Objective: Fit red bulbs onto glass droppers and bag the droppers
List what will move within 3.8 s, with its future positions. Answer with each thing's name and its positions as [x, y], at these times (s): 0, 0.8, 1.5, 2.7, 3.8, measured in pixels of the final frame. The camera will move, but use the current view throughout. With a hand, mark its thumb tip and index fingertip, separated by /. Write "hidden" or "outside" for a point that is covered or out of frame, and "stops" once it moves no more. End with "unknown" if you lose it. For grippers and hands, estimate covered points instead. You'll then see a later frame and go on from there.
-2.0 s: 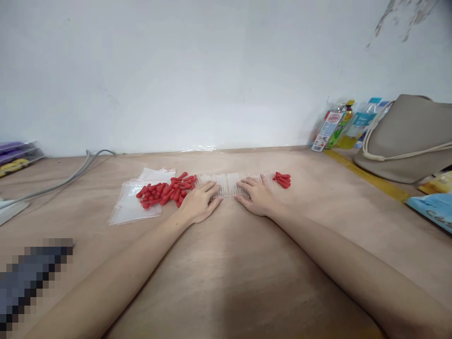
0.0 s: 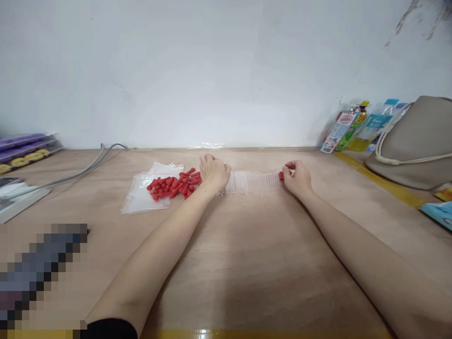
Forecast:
red rubber bulb: [290, 172] [247, 194] [252, 191] [248, 195] [247, 200]
left hand: [225, 165]/[222, 169] [226, 195]/[238, 187] [228, 191]/[238, 186] [225, 196]/[239, 192] [229, 199]/[233, 198]
right hand: [285, 168]/[285, 166] [245, 195]/[239, 189] [247, 192]/[244, 189] [243, 196]/[242, 196] [241, 203]/[240, 202]

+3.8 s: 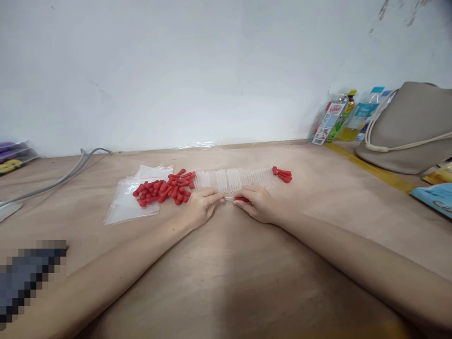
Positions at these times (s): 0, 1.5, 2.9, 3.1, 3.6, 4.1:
red rubber bulb: [241, 199] [244, 160] [244, 169] stops
clear glass dropper tube: [227, 198] [245, 177] stops
left hand: [222, 199]/[227, 198] [220, 198]/[219, 186] [219, 177]/[211, 180] stops
right hand: [235, 202]/[234, 201] [242, 166]/[243, 165] [278, 175]/[281, 176] [280, 178]/[281, 176] [279, 180]/[280, 176] [278, 167]/[280, 169]

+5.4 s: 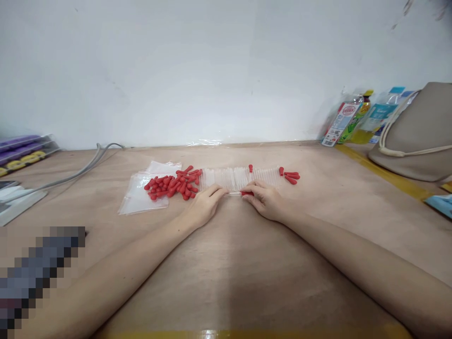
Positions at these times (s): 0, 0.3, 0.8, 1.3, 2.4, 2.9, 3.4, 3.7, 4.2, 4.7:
red rubber bulb: [246, 193] [246, 194] [248, 197] [250, 197] [249, 193] [301, 138] [288, 163] [287, 165] hidden hidden
clear glass dropper tube: [232, 193] [233, 194] [234, 197] [236, 197] [236, 194] [289, 155] [284, 179] [285, 181] [285, 181] hidden
red rubber bulb: hidden hidden hidden hidden hidden hidden hidden hidden [286, 166] [277, 155]
left hand: [219, 196]/[230, 193] [221, 197]/[230, 193] [221, 199]/[233, 197] [224, 198]/[235, 196] [231, 198]/[234, 195] [228, 194]/[231, 181] [230, 196]/[231, 186] [229, 196]/[231, 188] [230, 196]/[231, 190] [224, 182]/[224, 179]
right hand: [246, 195]/[239, 194] [247, 196]/[242, 197] [245, 200]/[243, 201] [244, 200]/[245, 200] [242, 197]/[241, 196] [289, 143]/[294, 134] [280, 165]/[284, 163] [281, 169]/[280, 165] [279, 171]/[279, 169] [274, 156]/[274, 151]

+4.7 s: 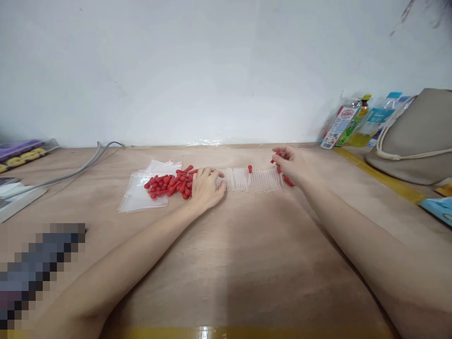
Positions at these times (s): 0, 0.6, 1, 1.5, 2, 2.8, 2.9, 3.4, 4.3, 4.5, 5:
red rubber bulb: [276, 156] [254, 182] [254, 182] [248, 188] [250, 191] [248, 193] [248, 192] [257, 162] [277, 167] stops
clear glass dropper tube: hidden hidden [232, 184] [233, 188] [236, 190] [236, 192] [235, 192] [241, 176] [286, 180] hidden hidden
left hand: [223, 182]/[223, 179] [233, 174]/[225, 174] [223, 187]/[226, 185] [222, 191]/[230, 187] [222, 191]/[234, 189] [225, 192]/[237, 191] [225, 192]/[237, 191] [232, 192]/[236, 180] [228, 192]/[229, 186] stops
right hand: [273, 157]/[273, 153] [253, 184]/[248, 181] [252, 184]/[247, 184] [246, 190]/[238, 188] [245, 192]/[241, 193] [242, 195]/[240, 196] [242, 195]/[239, 196] [248, 165]/[252, 159] [278, 164]/[283, 162] [276, 172]/[281, 171] [282, 175]/[280, 175]

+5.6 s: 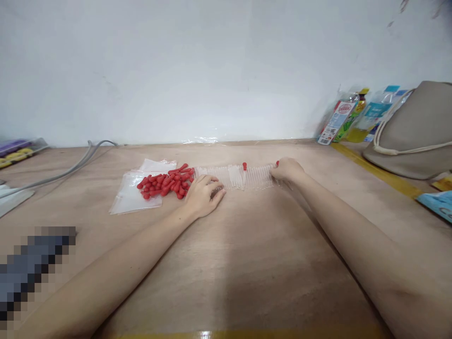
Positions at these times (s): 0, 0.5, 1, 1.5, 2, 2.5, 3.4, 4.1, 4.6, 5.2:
red rubber bulb: hidden hidden [192, 170] [226, 183] [226, 184] [225, 189] [226, 195] [226, 192] [273, 163] [275, 166]
clear glass dropper tube: [272, 174] [260, 156] [241, 176] [247, 176] [242, 185] [239, 190] [239, 195] [240, 192] [275, 178] [278, 179]
left hand: [224, 191]/[224, 187] [198, 175]/[198, 174] [194, 177]/[193, 184] [220, 184]/[224, 181] [223, 188]/[227, 182] [228, 191]/[229, 188] [231, 198]/[231, 197] [230, 196]/[230, 185] [226, 194]/[229, 183] [226, 194]/[229, 186]
right hand: [274, 175]/[277, 176] [260, 162]/[260, 163] [248, 183]/[240, 179] [254, 185]/[245, 179] [248, 190]/[242, 187] [246, 195]/[240, 192] [244, 193]/[241, 197] [241, 192]/[242, 195] [275, 167]/[280, 176] [287, 172]/[290, 174]

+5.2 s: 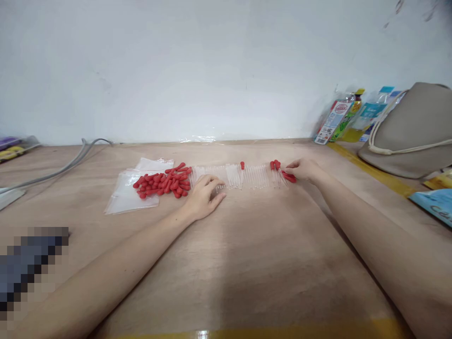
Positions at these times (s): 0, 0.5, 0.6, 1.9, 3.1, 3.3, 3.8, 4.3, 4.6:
red rubber bulb: [288, 174] [287, 174] [287, 174] [246, 178] [241, 187] stops
clear glass dropper tube: hidden hidden hidden [224, 165] [228, 188] stops
left hand: [224, 193]/[227, 185] [222, 189]/[219, 185] [221, 187]/[218, 184] [222, 170]/[219, 174] [216, 192]/[225, 189] [216, 192]/[227, 189] [217, 194]/[227, 191] [218, 195]/[227, 191] [222, 194]/[223, 190]
right hand: [284, 171]/[287, 173] [285, 172]/[286, 172] [285, 173]/[286, 174] [246, 181]/[242, 180] [241, 190]/[236, 191] [239, 191]/[236, 193] [238, 193]/[237, 195] [237, 193]/[235, 194] [236, 193]/[237, 191]

